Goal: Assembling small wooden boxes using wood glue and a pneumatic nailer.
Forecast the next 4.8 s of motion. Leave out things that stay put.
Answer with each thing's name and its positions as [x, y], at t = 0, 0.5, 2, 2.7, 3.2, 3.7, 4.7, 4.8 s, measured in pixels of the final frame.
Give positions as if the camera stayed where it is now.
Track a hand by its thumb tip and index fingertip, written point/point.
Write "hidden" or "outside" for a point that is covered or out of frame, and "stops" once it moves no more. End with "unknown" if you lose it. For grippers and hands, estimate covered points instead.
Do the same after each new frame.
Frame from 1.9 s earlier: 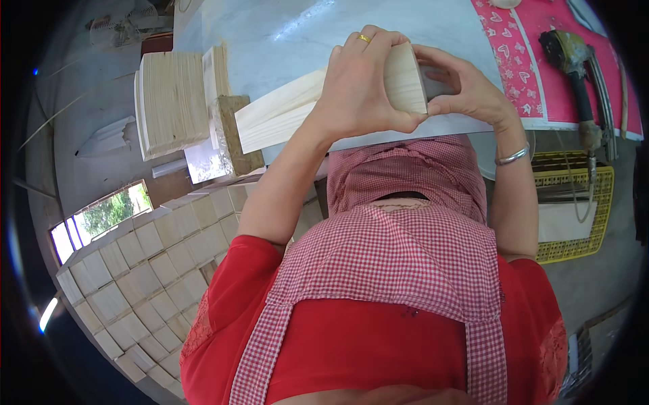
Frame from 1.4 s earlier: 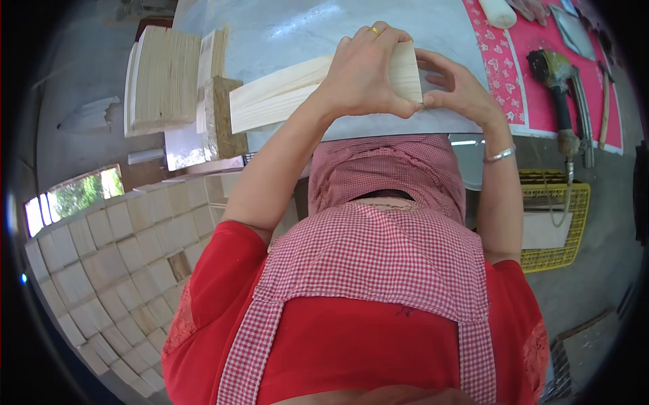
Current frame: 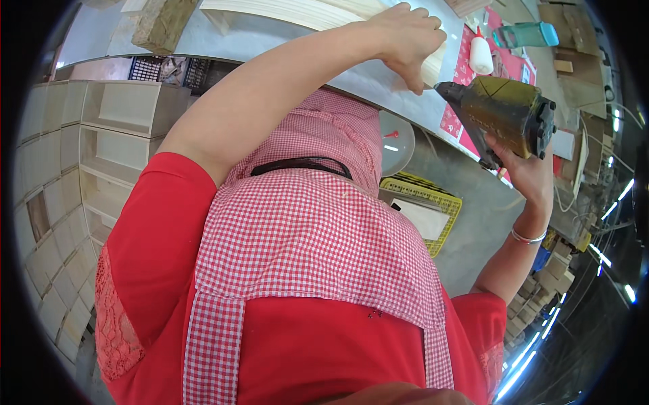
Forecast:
pneumatic nailer: [502, 116] [499, 106] [527, 106] [507, 117] [501, 118] stops
white glue bottle with red nozzle: [481, 55] [481, 55] [481, 55] [481, 55] [526, 70] [351, 15] outside outside
wooden box frame with end pieces: [319, 14] [319, 14] [334, 28] [334, 53] [342, 51] [359, 50] [362, 46] [363, 46]
left hand: [419, 86]/[429, 44] [417, 81]/[425, 40] [359, 32]/[354, 4] [362, 81]/[368, 50] [372, 81]/[381, 45] [364, 68]/[355, 29] unknown
right hand: [488, 138]/[500, 118] [487, 134]/[497, 114] [507, 131]/[520, 118] [481, 74]/[502, 74] [517, 71]/[523, 79] [366, 29]/[402, 7] outside outside

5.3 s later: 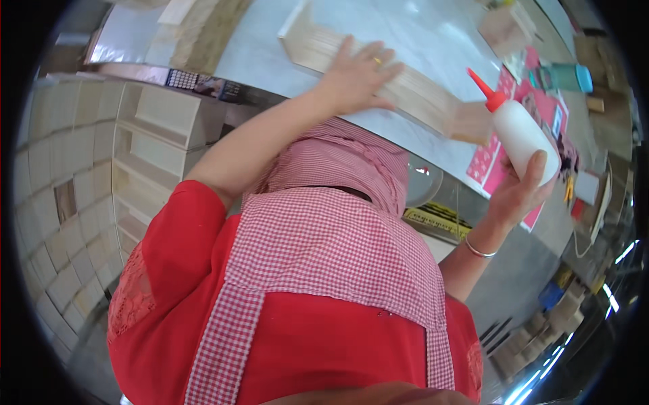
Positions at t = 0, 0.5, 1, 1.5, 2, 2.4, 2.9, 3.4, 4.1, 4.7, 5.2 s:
white glue bottle with red nozzle: [522, 137] [517, 190] [526, 167] [530, 163] [527, 122] [518, 112] stops
wooden box frame with end pieces: [383, 81] [361, 69] [357, 70] [363, 72] [368, 75] [381, 78] [381, 78] [381, 78] [381, 78] [381, 78] [387, 89]
long thin wooden side board: hidden hidden hidden hidden hidden outside outside outside [389, 35] [362, 53] [362, 49]
left hand: [389, 104]/[398, 64] [367, 92]/[385, 53] [363, 94]/[382, 53] unknown
right hand: [541, 153]/[541, 138] [526, 198]/[535, 182] [527, 168]/[542, 162] [530, 163]/[545, 157] [520, 126]/[531, 138] [519, 112]/[526, 122] [523, 139]/[533, 144] [538, 130]/[540, 124] [483, 111]/[481, 93] [452, 142]/[486, 113] [412, 127]/[446, 82]

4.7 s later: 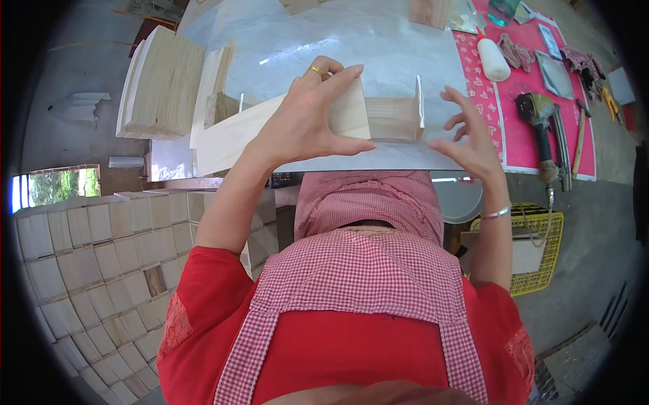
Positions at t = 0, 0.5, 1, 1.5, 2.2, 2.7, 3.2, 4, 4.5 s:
wooden box frame with end pieces: [380, 116] [386, 122] [397, 124] [396, 124] [394, 123] [335, 144] [393, 127] [339, 145] [336, 147]
long thin wooden side board: [284, 127] [295, 119] [314, 114] [315, 113] [316, 112] [316, 111] [319, 113] [314, 115] [313, 114]
left hand: [365, 144]/[360, 69] [374, 145]/[376, 83] [391, 142]/[394, 79] [391, 143]/[394, 81] [387, 141]/[390, 80] stops
right hand: [431, 138]/[447, 89] [394, 147]/[399, 89] [393, 149]/[398, 92] [393, 149]/[398, 93] [391, 147]/[399, 95] [384, 178]/[402, 128] [379, 152]/[410, 94] [404, 88]/[388, 88] [397, 86]/[382, 94]

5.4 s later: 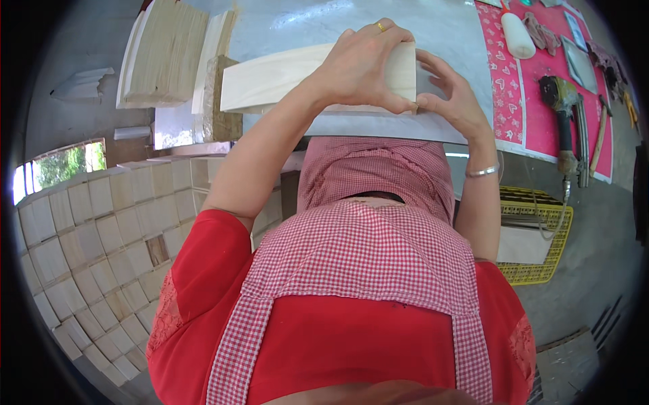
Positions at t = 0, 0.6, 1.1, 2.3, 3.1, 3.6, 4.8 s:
pneumatic nailer: [564, 114] [565, 104] [551, 89] [506, 37] [494, 21] [582, 115] outside
wooden box frame with end pieces: [345, 107] [348, 107] [304, 103] [311, 103] [308, 104] [365, 102] [400, 100]
long thin wooden side board: [319, 76] [318, 69] [317, 71] [319, 71] [313, 75] [348, 65] [409, 68]
left hand: [403, 101]/[407, 41] [417, 99]/[418, 39] [407, 89]/[389, 33] [422, 100]/[404, 44] [429, 110]/[414, 55] [355, 107]/[344, 87] [363, 40]/[365, 51]
right hand: [416, 100]/[423, 54] [561, 124]/[574, 113] [550, 126]/[559, 115] [507, 77]/[513, 48] [499, 47]/[507, 33] [575, 136]/[583, 120] [476, 51]/[476, 5]

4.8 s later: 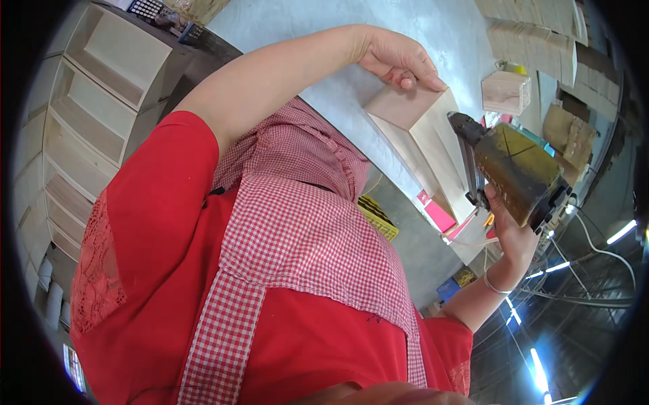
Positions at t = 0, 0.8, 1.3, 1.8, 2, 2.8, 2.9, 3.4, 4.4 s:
pneumatic nailer: [510, 172] [514, 154] [516, 150] [520, 143] [521, 142] [494, 182] [493, 181] [495, 186] [462, 198]
wooden box frame with end pieces: [414, 154] [419, 158] [418, 160] [418, 159] [418, 160] [422, 166] [421, 167] [420, 164] [399, 100]
long thin wooden side board: [446, 152] [444, 149] [446, 151] [445, 150] [445, 151] [450, 116] [449, 112] [447, 109] hidden
left hand: [441, 90]/[429, 93] [395, 133]/[442, 84] [397, 137]/[445, 90] [398, 136]/[443, 89] [396, 135]/[441, 89] [406, 105]/[431, 78] [406, 105]/[431, 78] [404, 104]/[430, 77] [377, 23]/[344, 18]
right hand: [485, 195]/[508, 177] [487, 179]/[508, 157] [490, 175]/[512, 152] [494, 169]/[516, 149] [494, 164]/[514, 147] [474, 203]/[489, 180] [473, 200]/[489, 177] [479, 203]/[497, 184] [450, 195]/[466, 193]

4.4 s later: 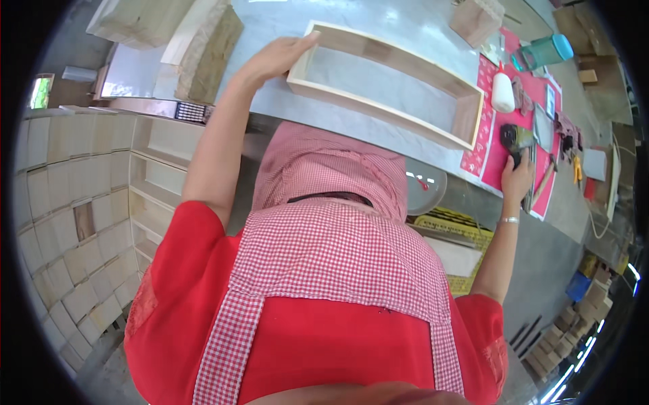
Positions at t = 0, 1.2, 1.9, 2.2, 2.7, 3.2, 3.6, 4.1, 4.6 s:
white glue bottle with red nozzle: [502, 91] hidden [507, 82] [512, 60] [317, 76] [315, 52] [334, 17] [422, 41] [507, 94]
wooden box frame with end pieces: [385, 86] [400, 52] [390, 64] [378, 66] [378, 69] [379, 70] [377, 72] [374, 70] [382, 73]
left hand: [313, 42]/[304, 55] outside/[291, 9] [307, 86]/[304, 74] [366, 107]/[377, 92] [369, 133]/[379, 114] [371, 133]/[378, 114] [369, 132]/[376, 115] [363, 131]/[372, 115] [352, 129]/[364, 112]
right hand: [512, 158]/[526, 147] [526, 101]/[499, 83] [493, 90]/[512, 91] [509, 75]/[527, 80] [365, 85]/[394, 54] [359, 64]/[385, 38] [361, 27]/[389, 9] [438, 52]/[464, 41] [504, 97]/[524, 95]

